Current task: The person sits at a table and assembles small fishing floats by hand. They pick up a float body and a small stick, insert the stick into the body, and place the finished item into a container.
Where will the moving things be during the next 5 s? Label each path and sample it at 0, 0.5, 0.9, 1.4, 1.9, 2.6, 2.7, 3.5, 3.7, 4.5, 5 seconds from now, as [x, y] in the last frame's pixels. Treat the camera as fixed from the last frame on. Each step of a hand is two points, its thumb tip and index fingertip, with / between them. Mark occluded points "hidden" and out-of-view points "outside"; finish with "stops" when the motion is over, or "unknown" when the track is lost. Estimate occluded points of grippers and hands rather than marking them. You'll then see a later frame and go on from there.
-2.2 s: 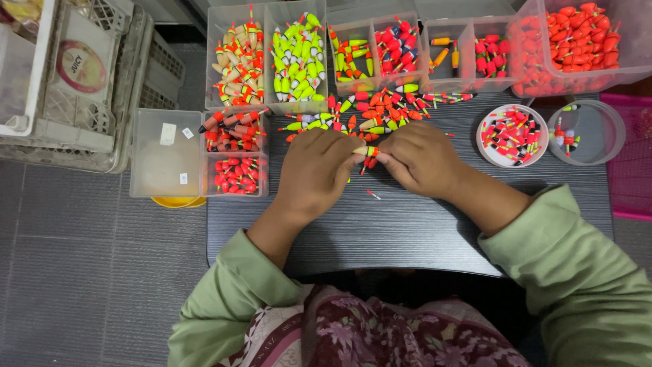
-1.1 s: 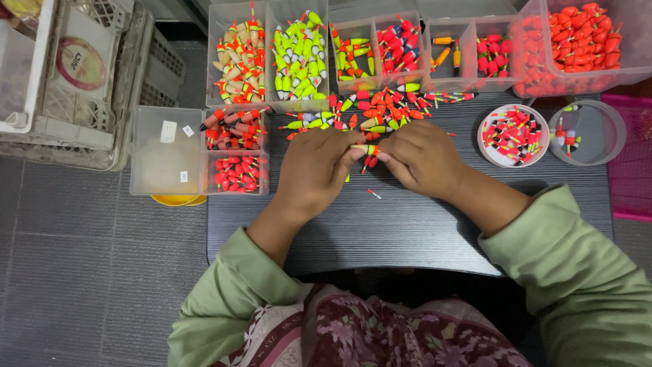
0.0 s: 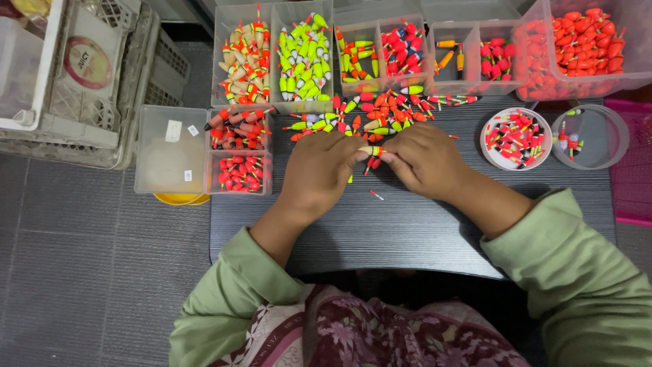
tan float with orange and yellow bands: [372, 151] [372, 153] [265, 95] hidden hidden hidden hidden hidden hidden hidden hidden
left hand: [361, 151]/[370, 141] [358, 150]/[369, 144] [263, 114]/[263, 103] [331, 139]/[327, 116] [361, 164]/[361, 157] [372, 158]/[370, 149] [370, 155]/[368, 149] [371, 154]/[367, 149] [373, 150]/[368, 151] [376, 153]/[374, 145] [373, 154]/[373, 147]
right hand: [386, 155]/[381, 151] [384, 156]/[380, 152] [374, 159]/[373, 146] [372, 161]/[373, 152] [369, 159]/[377, 152] [379, 156]/[382, 155] stops

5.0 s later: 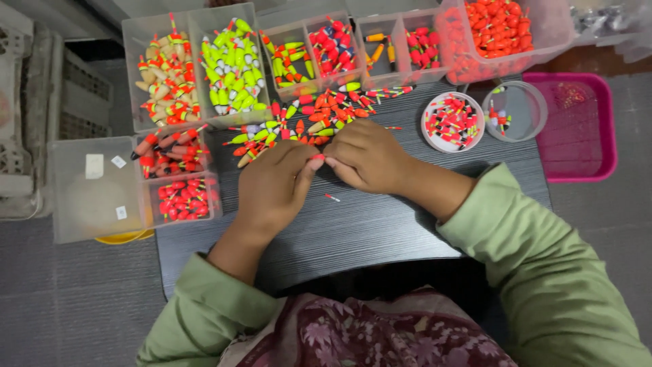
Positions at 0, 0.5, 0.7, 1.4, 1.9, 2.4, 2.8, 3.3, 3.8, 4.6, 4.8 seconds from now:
left hand: [317, 160]/[317, 153] [312, 161]/[314, 153] [314, 163]/[315, 151] [188, 194]/[167, 179] [305, 170]/[306, 158] [306, 169]/[309, 166] [311, 162]/[312, 167] stops
right hand: [327, 161]/[328, 158] [328, 159]/[324, 154] [327, 158]/[324, 157] [316, 165]/[310, 154] [315, 164]/[312, 152] [318, 161]/[318, 153] [323, 163]/[324, 153] [323, 166]/[324, 155] [326, 163]/[330, 156] [322, 164]/[319, 151] [322, 165]/[325, 155]

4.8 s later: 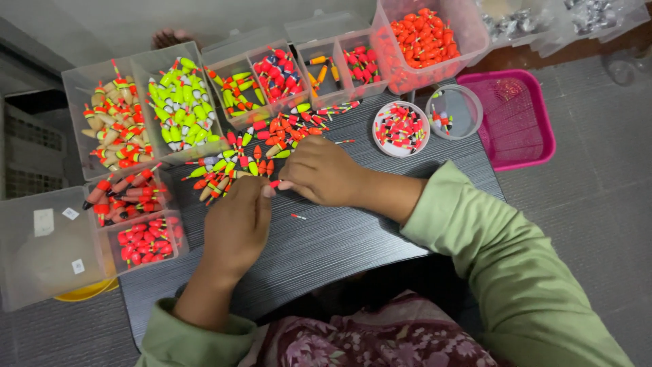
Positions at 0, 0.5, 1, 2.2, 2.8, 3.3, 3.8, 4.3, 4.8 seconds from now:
small red float: [274, 185] [275, 185] [274, 185] [359, 123] hidden hidden hidden hidden hidden
small orange float: hidden hidden hidden [292, 163] [292, 166] [268, 189] [269, 189] stops
left hand: [265, 184]/[267, 190] [263, 184]/[268, 193] [263, 183]/[270, 195] [277, 195]/[275, 184] [268, 189]/[268, 184] [267, 190]/[270, 193] [270, 192]/[271, 188] [268, 194]/[268, 181] [274, 194]/[270, 187]
right hand: [279, 188]/[281, 177] [279, 187]/[280, 178] [280, 187]/[280, 178] [367, 124]/[365, 120] [301, 177]/[300, 156] [286, 185]/[266, 182] [285, 186]/[273, 186] [290, 183]/[284, 182] [287, 188]/[273, 188]

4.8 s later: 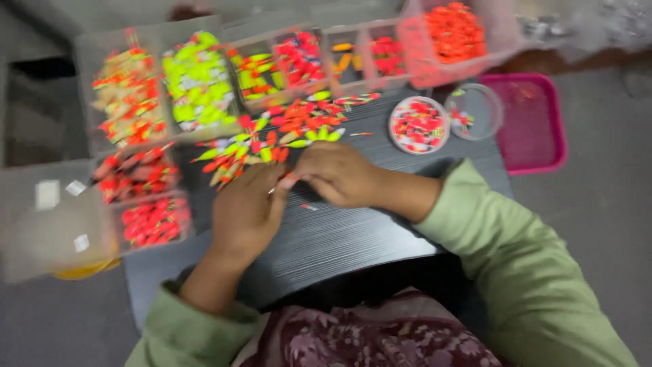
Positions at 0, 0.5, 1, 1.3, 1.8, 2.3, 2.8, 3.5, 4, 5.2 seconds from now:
small orange float: [291, 177] [295, 178] [297, 177] [294, 180] [294, 176] [291, 174] [411, 21] hidden hidden hidden
left hand: [290, 181]/[285, 174] [293, 179]/[295, 176] [289, 179]/[292, 174] [296, 184]/[290, 174] [292, 180]/[291, 169] [295, 179]/[291, 166] [282, 174]/[277, 152] [281, 169]/[282, 158] [285, 177]/[285, 174] [288, 177]/[287, 166]
right hand: [305, 176]/[289, 176] [311, 182]/[291, 176] [311, 180]/[292, 176] [314, 182]/[292, 181] [309, 181]/[291, 178] [308, 175]/[295, 175] [430, 79]/[408, 56] [327, 147]/[322, 132] [303, 170]/[294, 170] [306, 157]/[281, 152]

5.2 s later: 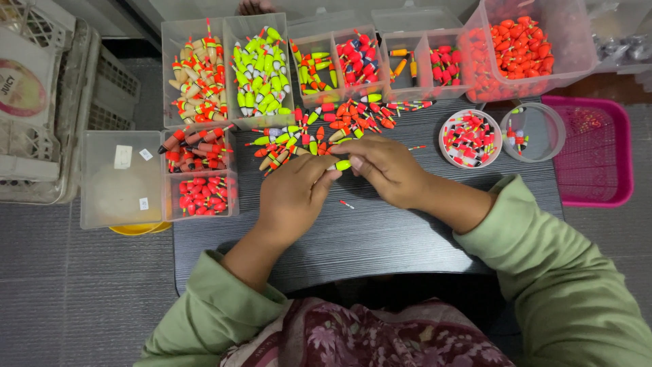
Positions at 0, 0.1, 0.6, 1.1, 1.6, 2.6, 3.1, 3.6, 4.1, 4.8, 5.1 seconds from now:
neon yellow and white float: [342, 165] [343, 165] [341, 169] [340, 171] [340, 170] [338, 168] [339, 167] [338, 165] [293, 105] hidden hidden
neon yellow and white float: hidden hidden hidden hidden hidden hidden hidden hidden hidden [340, 143] [332, 157]
left hand: [335, 172]/[335, 161] [337, 173]/[336, 159] [337, 178]/[336, 163] [339, 178]/[335, 165] [338, 177]/[337, 164] [336, 177]/[332, 159] [335, 176]/[332, 159] [331, 173]/[333, 155] [277, 141]/[259, 116] [315, 161]/[318, 147] [320, 159]/[322, 155]
right hand: [356, 156]/[333, 148] [357, 155]/[334, 148] [354, 158]/[330, 150] [351, 163]/[328, 154] [350, 163]/[335, 155] [348, 162]/[350, 175] [350, 160]/[355, 176] [349, 161]/[350, 169] [309, 108]/[316, 117] [345, 150]/[344, 136] [335, 165]/[334, 149]

